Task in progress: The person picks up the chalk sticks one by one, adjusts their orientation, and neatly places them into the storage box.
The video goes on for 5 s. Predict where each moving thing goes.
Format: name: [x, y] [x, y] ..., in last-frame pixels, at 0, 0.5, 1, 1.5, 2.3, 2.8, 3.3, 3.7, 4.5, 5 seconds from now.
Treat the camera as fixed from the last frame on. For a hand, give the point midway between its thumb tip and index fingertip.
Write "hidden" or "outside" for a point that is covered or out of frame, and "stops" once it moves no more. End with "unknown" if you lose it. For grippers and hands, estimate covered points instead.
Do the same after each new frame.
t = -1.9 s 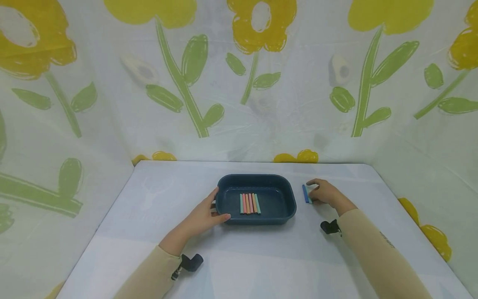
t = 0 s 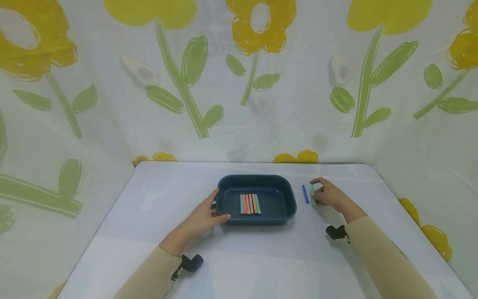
light green chalk stick: [312, 194] [314, 194] [313, 191] [305, 189] [284, 187] [273, 191] [265, 197] [262, 201] stops
right hand: [311, 191] [312, 189] [310, 186] [302, 184] [281, 182] [270, 187] [262, 193] [259, 198] [259, 199] [264, 193]

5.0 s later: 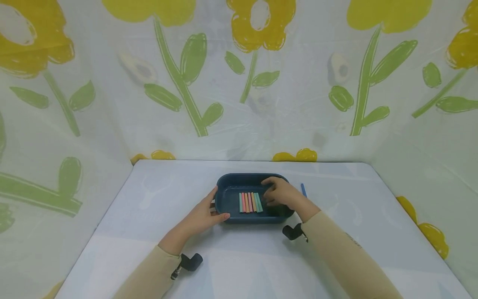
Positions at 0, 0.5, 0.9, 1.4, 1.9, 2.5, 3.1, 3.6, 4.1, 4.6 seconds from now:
right hand: [263, 191] [272, 183] [283, 179] [295, 177] [301, 179] [303, 183] [302, 187] stops

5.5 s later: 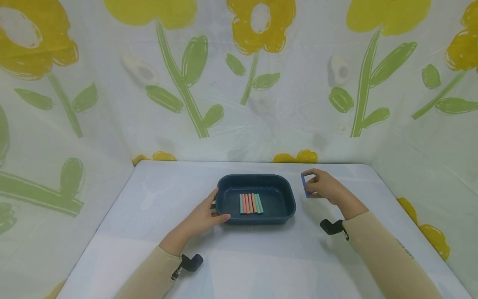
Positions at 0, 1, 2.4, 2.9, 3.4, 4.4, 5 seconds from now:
blue chalk stick: [305, 186] [284, 186] [265, 200] [264, 202] stops
right hand: [302, 182] [282, 181] [263, 197] [262, 199] [262, 199] stops

